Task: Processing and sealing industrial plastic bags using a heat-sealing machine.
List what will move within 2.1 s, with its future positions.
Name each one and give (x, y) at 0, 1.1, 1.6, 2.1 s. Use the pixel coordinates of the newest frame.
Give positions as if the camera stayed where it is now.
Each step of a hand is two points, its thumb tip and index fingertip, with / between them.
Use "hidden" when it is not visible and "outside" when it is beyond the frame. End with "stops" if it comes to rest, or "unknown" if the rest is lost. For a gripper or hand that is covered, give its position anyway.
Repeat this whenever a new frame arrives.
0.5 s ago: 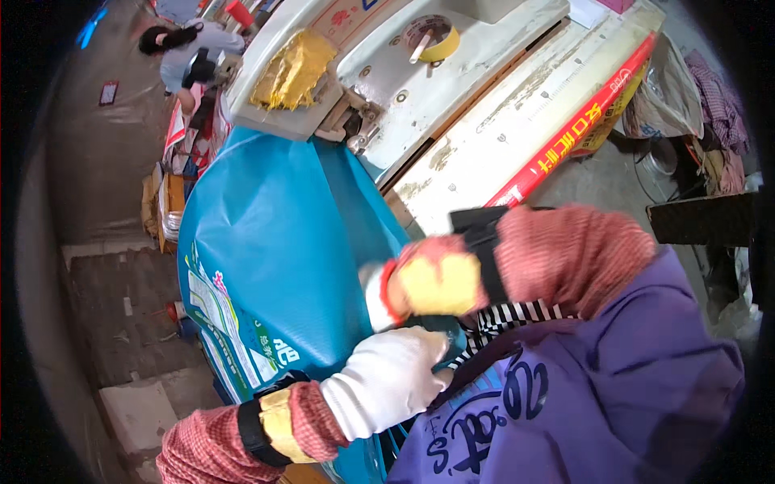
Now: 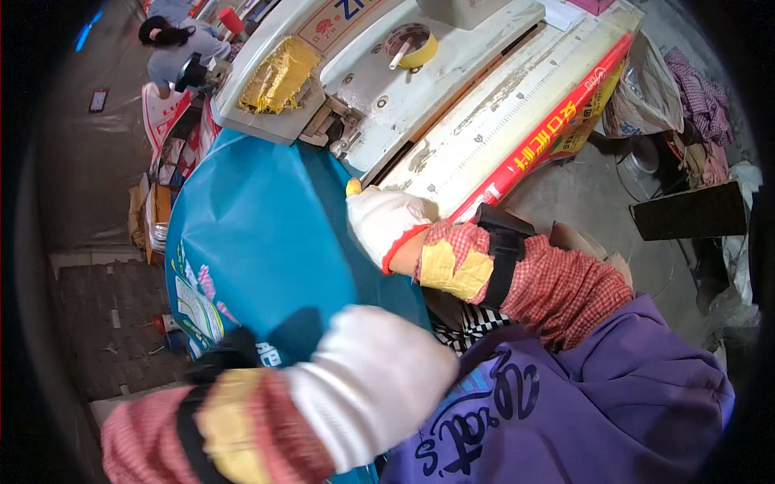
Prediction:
teal printed plastic bag: (276, 248) (255, 237) (277, 249) (250, 232)
left hand: (408, 389)/(400, 375) (406, 298)/(385, 303) (425, 377)/(413, 389) (396, 319)/(396, 292)
right hand: (367, 215)/(369, 204) (327, 212)/(334, 207) (407, 180)/(402, 174) (385, 194)/(394, 189)

